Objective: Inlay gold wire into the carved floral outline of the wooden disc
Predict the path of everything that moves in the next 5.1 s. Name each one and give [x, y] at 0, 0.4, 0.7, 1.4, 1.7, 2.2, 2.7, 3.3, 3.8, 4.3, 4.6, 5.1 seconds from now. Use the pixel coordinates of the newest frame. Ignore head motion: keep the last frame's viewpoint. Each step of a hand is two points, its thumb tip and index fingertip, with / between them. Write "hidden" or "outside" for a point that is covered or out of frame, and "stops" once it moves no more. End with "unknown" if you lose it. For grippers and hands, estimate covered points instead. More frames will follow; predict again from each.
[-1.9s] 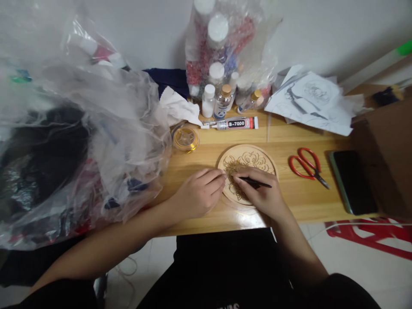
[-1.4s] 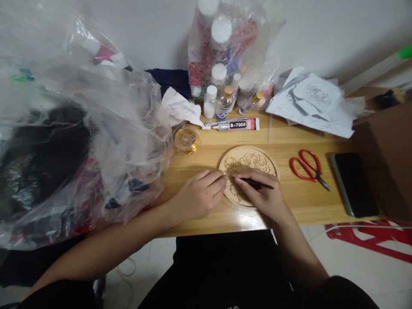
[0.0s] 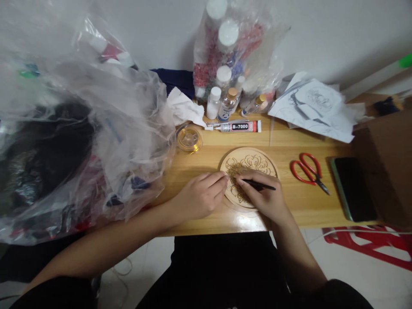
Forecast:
black tweezers: [256, 184] [256, 184] [256, 183] [256, 183] [256, 183] [255, 183] [255, 182] [255, 183] [255, 183] [255, 183] [269, 179] [245, 207]
left hand: [224, 192]/[227, 188] [224, 192]/[227, 187] [224, 192]/[226, 188] [222, 190]/[226, 187] [225, 194]/[226, 192] [229, 206]/[228, 192] [232, 205]/[227, 185] [232, 198]/[227, 186] [225, 186]/[227, 185] [225, 187]/[225, 185] [223, 187]/[225, 186] [222, 190]/[232, 185]
right hand: [238, 181]/[235, 180] [238, 182]/[234, 181] [238, 182]/[234, 181] [238, 181]/[235, 181] [238, 181]/[235, 181] [238, 181]/[236, 180] [238, 181]/[235, 180] [238, 181]/[234, 181] [239, 181]/[235, 181] [239, 181]/[234, 181] [249, 175]/[248, 173] [232, 202]/[232, 198]

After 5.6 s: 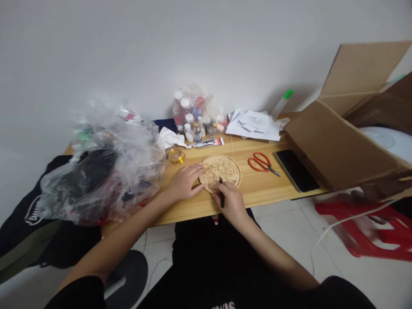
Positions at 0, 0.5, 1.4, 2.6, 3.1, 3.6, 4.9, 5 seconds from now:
round carved wooden disc: [220, 173] [218, 173] [218, 172] [215, 173] [209, 173] stops
black tweezers: [221, 193] [234, 187] [240, 178] [242, 188] [242, 190] [238, 203] [245, 189] [245, 189]
left hand: [205, 185]/[207, 171] [211, 188]/[206, 174] [216, 184]/[215, 188] [207, 194]/[200, 177] [210, 195]/[203, 196] [220, 192]/[221, 201] [218, 188]/[216, 199] [218, 187]/[216, 197]
right hand: [215, 192]/[211, 191] [225, 188]/[223, 189] [231, 178]/[229, 180] [237, 186]/[227, 181] [238, 190]/[227, 183] [234, 201]/[221, 196] [233, 186]/[235, 192] [234, 185]/[236, 192]

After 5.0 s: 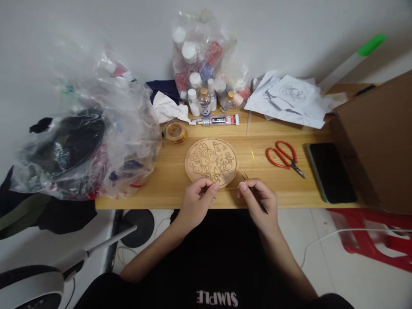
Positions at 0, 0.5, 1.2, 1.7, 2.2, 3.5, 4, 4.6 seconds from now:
black tweezers: [255, 193] [260, 194] [256, 205] [253, 208] [256, 208] [261, 185] [248, 169] [246, 169]
length of gold wire: [250, 175] [254, 175] [253, 188] [255, 188] [258, 187] [249, 178] [236, 162] [234, 162]
left hand: [219, 184]/[215, 195] [226, 188]/[226, 187] [219, 183]/[220, 191] [219, 184]/[216, 191] [220, 185]/[220, 192] [223, 195]/[224, 196] [216, 177]/[216, 176] [216, 186]/[222, 178]
right hand: [241, 185]/[241, 193] [246, 183]/[245, 193] [240, 196]/[240, 203] [235, 199]/[235, 206] [238, 196]/[236, 204] [249, 176]/[248, 186] [237, 163]/[237, 170] [233, 163]/[235, 169]

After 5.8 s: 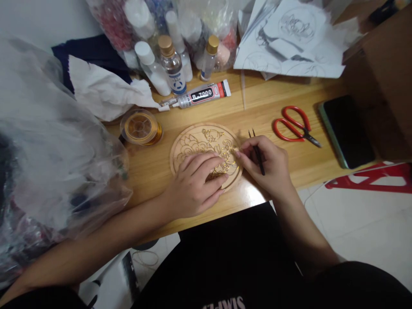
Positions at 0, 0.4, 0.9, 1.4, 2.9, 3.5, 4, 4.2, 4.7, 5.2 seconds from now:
black tweezers: [257, 153] [258, 156] [256, 158] [255, 158] [253, 158] [257, 157] [287, 180] [265, 187] [273, 185] [264, 192]
length of gold wire: [236, 152] [243, 157] [240, 159] [238, 160] [237, 161] [240, 162] [240, 164] [240, 167] [240, 174] [237, 176]
left hand: [222, 187]/[227, 179] [221, 187]/[228, 179] [220, 186]/[227, 178] [220, 186]/[228, 178] [218, 184]/[226, 178] [219, 183]/[225, 177] [220, 185]/[226, 178] [220, 185]/[227, 178] [220, 185]/[225, 178] [227, 194]/[225, 178]
right hand: [237, 155]/[243, 153] [234, 165]/[243, 155] [232, 171]/[242, 158] [232, 175]/[241, 157] [232, 174]/[239, 156] [231, 178]/[243, 154] [268, 170]/[250, 166] [244, 189]/[244, 176] [247, 180]/[246, 177] [245, 182]/[244, 170]

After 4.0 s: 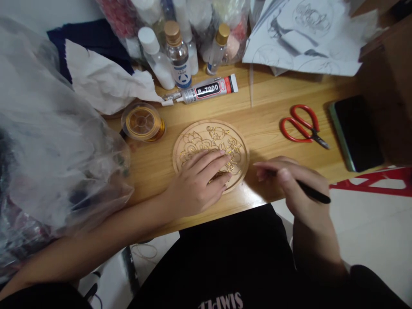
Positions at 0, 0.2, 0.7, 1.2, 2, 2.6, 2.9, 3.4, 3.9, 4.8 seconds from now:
round carved wooden disc: [210, 158] [210, 158] [210, 158] [210, 158] [204, 166] stops
black tweezers: [296, 184] [272, 189] [281, 187] [271, 194] [268, 190] [256, 168] stops
length of gold wire: [246, 164] [245, 167] [245, 174] [242, 176] [243, 162] [238, 156] stops
left hand: [224, 185]/[230, 178] [224, 185]/[231, 177] [224, 185]/[229, 178] [231, 195]/[229, 178] [232, 200]/[229, 171] stops
right hand: [276, 172]/[257, 167] [250, 190]/[250, 177] [253, 181]/[252, 178] [250, 183]/[250, 171] [250, 180]/[246, 173] [239, 162]/[240, 156] [237, 162]/[237, 154] [238, 168]/[238, 152] stops

